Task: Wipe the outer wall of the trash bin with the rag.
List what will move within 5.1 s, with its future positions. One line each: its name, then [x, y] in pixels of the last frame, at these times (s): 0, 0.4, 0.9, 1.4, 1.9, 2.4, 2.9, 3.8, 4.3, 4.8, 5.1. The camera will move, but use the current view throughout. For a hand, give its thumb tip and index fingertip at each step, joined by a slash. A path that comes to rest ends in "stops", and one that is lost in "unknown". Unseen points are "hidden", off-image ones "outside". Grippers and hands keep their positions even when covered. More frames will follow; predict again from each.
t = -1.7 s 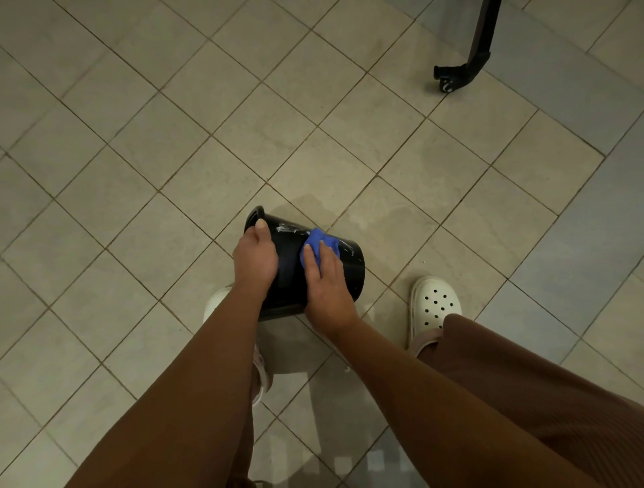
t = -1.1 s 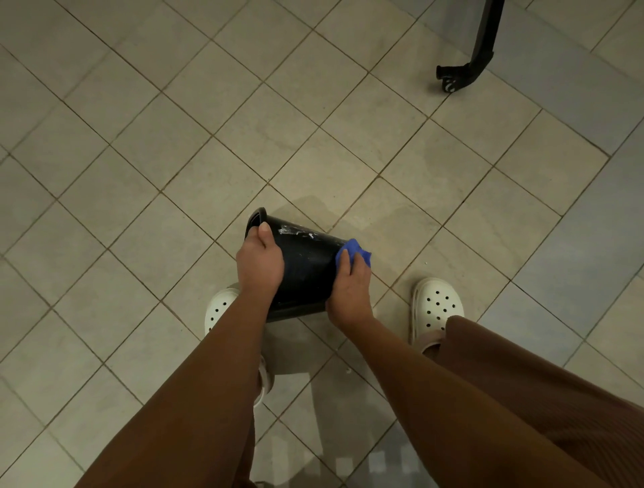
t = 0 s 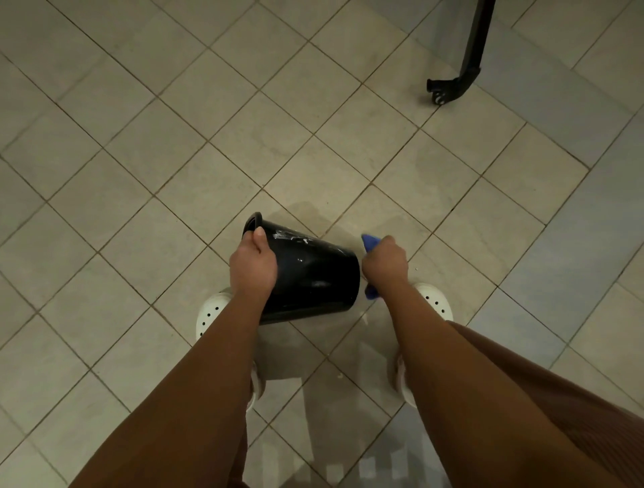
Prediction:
blue rag: [371, 261] [346, 256] [343, 273] [337, 276] [335, 273] [338, 266] [324, 265] [314, 263] [334, 255] [355, 262] [333, 257]
right hand: [374, 259]/[377, 253] [379, 259]/[347, 244] [363, 264]/[358, 259] [355, 266]/[345, 260] [335, 283]/[344, 267] [340, 284]/[346, 252] [323, 294]/[323, 255] [313, 287]/[313, 248] [335, 276]/[336, 242] [353, 278]/[355, 251] [335, 280]/[337, 242]

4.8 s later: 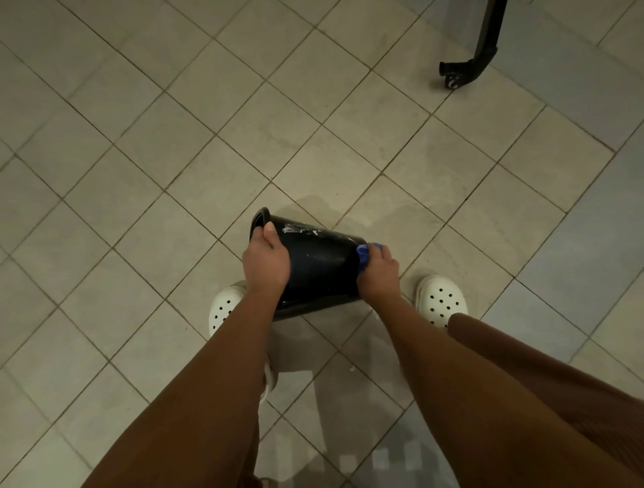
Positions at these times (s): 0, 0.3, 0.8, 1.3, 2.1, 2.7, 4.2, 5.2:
black plastic trash bin: [311, 266] [307, 267] [309, 266] [308, 263] [309, 269] [305, 282] [308, 276] [312, 267]
blue rag: [365, 255] [344, 250] [361, 260] [356, 261] [364, 277] [349, 261] [337, 262] [352, 251]
right hand: [363, 271]/[365, 244] [346, 273]/[347, 235] [355, 274]/[363, 245] [359, 263]/[361, 251] [364, 303]/[367, 266] [349, 286]/[348, 252] [335, 281]/[341, 248] [352, 266]/[358, 240]

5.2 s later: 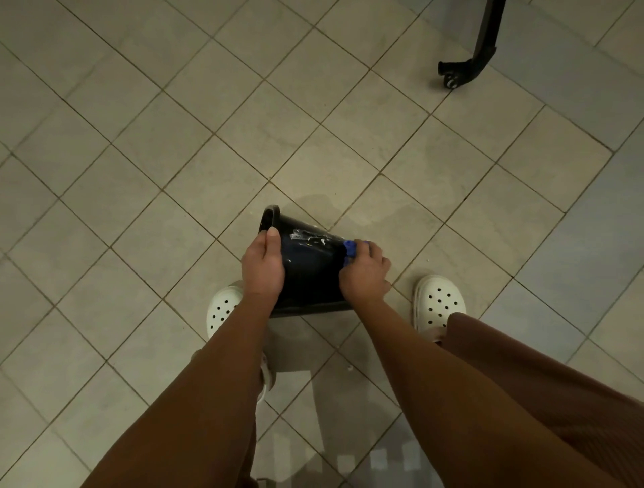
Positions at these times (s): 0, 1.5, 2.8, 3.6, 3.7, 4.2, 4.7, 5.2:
black plastic trash bin: [310, 267] [303, 276] [307, 270] [296, 262] [296, 261] [301, 274] [300, 272] [302, 261]
blue rag: [350, 251] [310, 265] [310, 245] [295, 227] [311, 234] [306, 257] [288, 246] [313, 243]
left hand: [270, 228]/[285, 236] [264, 221]/[281, 233] [269, 224]/[288, 233] [280, 222]/[300, 227] [284, 221]/[302, 225] [270, 229]/[288, 239] [271, 222]/[298, 236] [271, 217]/[291, 230]
right hand: [351, 266]/[357, 239] [311, 295]/[311, 252] [305, 270]/[310, 230] [298, 249]/[295, 218] [306, 251]/[308, 222] [306, 287]/[306, 247] [288, 269]/[289, 235] [308, 261]/[310, 229]

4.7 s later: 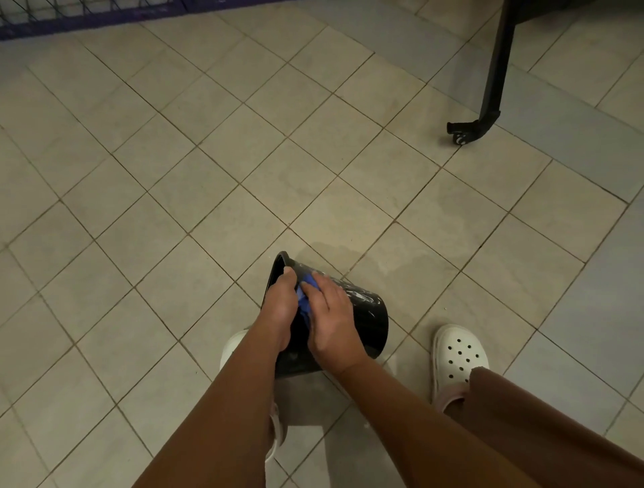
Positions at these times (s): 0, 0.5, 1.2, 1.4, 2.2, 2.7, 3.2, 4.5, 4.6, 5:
black plastic trash bin: [318, 319] [320, 309] [320, 307] [321, 304] [321, 310] stops
blue rag: [307, 293] [331, 290] [313, 295] [340, 305] [356, 309] [353, 311] [346, 311] [339, 308] [346, 303] [342, 305]
left hand: [291, 269]/[317, 283] [292, 265]/[310, 277] [292, 275]/[308, 279] [292, 276]/[305, 278] [280, 272]/[298, 288] [279, 270]/[296, 284] [279, 272]/[294, 288] stops
right hand: [306, 316]/[308, 283] [326, 308]/[328, 277] [315, 324]/[316, 284] [328, 339]/[341, 296] [354, 323]/[363, 291] [350, 324]/[361, 294] [342, 330]/[351, 293] [342, 332]/[338, 293] [350, 328]/[348, 289] [343, 330]/[345, 292]

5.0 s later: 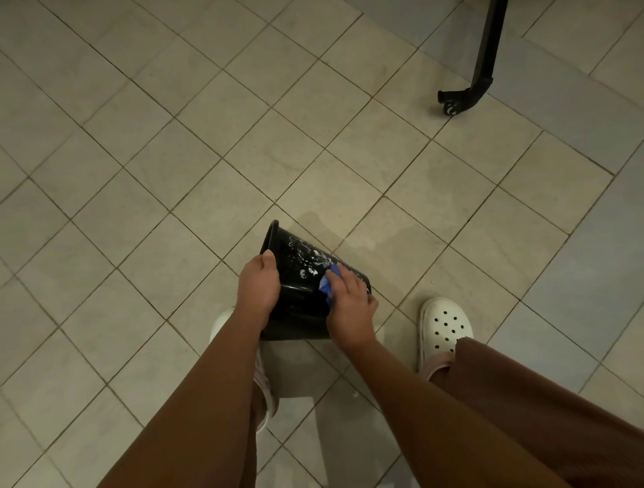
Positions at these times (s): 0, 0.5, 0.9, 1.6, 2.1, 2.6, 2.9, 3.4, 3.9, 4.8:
blue rag: [329, 281] [343, 280] [334, 281] [350, 289] [340, 289] [354, 286] [345, 290] [337, 290] [337, 280] [340, 275]
left hand: [265, 250]/[281, 267] [264, 249]/[280, 268] [261, 251]/[277, 271] [260, 250]/[276, 271] [265, 251]/[277, 251] [266, 262]/[274, 262] [259, 245]/[277, 257] [259, 249]/[271, 261] [263, 250]/[274, 261] [267, 253]/[276, 266]
right hand: [331, 306]/[332, 267] [345, 306]/[350, 266] [335, 309]/[341, 268] [334, 315]/[357, 278] [328, 318]/[350, 278] [350, 296]/[363, 275] [340, 309]/[346, 290] [326, 341]/[333, 298] [335, 308]/[341, 268] [342, 295]/[343, 264]

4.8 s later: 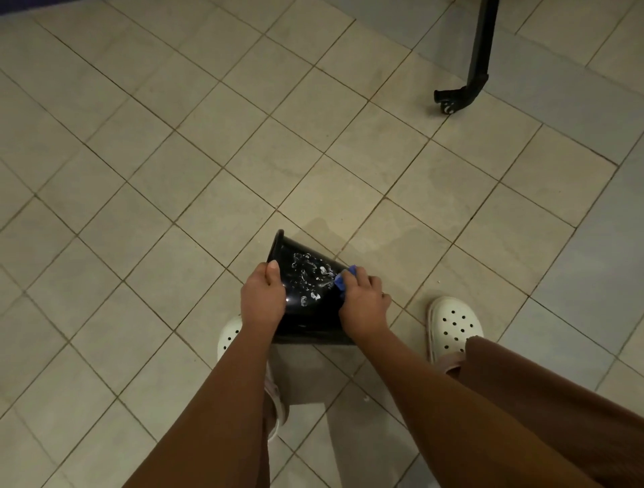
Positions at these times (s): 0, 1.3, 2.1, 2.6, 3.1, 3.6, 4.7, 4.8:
blue rag: [344, 279] [344, 275] [343, 276] [355, 279] [343, 288] [330, 280] [322, 282] [329, 284]
right hand: [347, 299]/[347, 267] [352, 299]/[347, 262] [341, 305]/[345, 262] [353, 301]/[357, 269] [335, 320]/[347, 275] [327, 312]/[335, 265] [329, 309]/[324, 265] [335, 313]/[330, 270]

